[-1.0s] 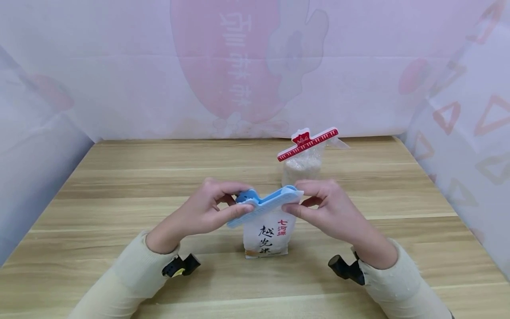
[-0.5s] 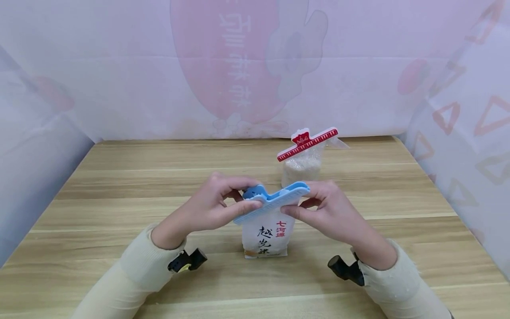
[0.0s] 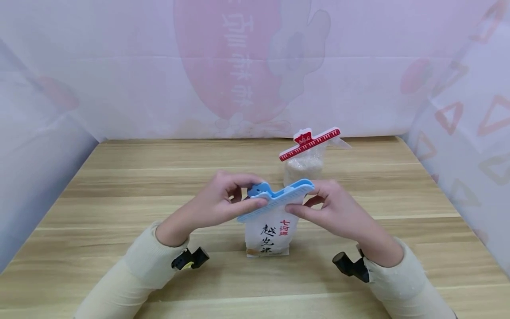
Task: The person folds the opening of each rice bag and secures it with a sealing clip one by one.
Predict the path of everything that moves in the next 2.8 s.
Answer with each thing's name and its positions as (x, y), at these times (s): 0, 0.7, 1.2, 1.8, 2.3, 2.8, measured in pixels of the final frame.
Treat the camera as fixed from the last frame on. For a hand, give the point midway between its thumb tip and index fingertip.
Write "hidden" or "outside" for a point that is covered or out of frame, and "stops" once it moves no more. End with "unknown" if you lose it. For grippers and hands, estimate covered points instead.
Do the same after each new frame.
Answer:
blue sealing clip: (275, 197) (277, 191) (275, 192) (274, 191) (273, 190) (267, 185)
left hand: (260, 199) (252, 205) (243, 219) (247, 231) (249, 233) (244, 230)
right hand: (280, 205) (275, 215) (280, 225) (275, 233) (274, 236) (268, 230)

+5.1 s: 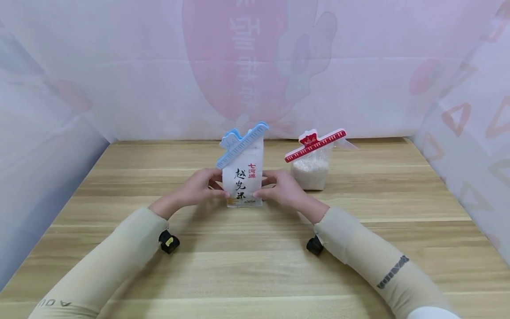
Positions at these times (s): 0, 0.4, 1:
white printed rice bag: (243, 175) (240, 168) (237, 161)
blue sealing clip: (241, 144) (238, 137) (233, 130)
left hand: (224, 187) (222, 180) (220, 174)
right hand: (248, 183) (245, 175) (242, 169)

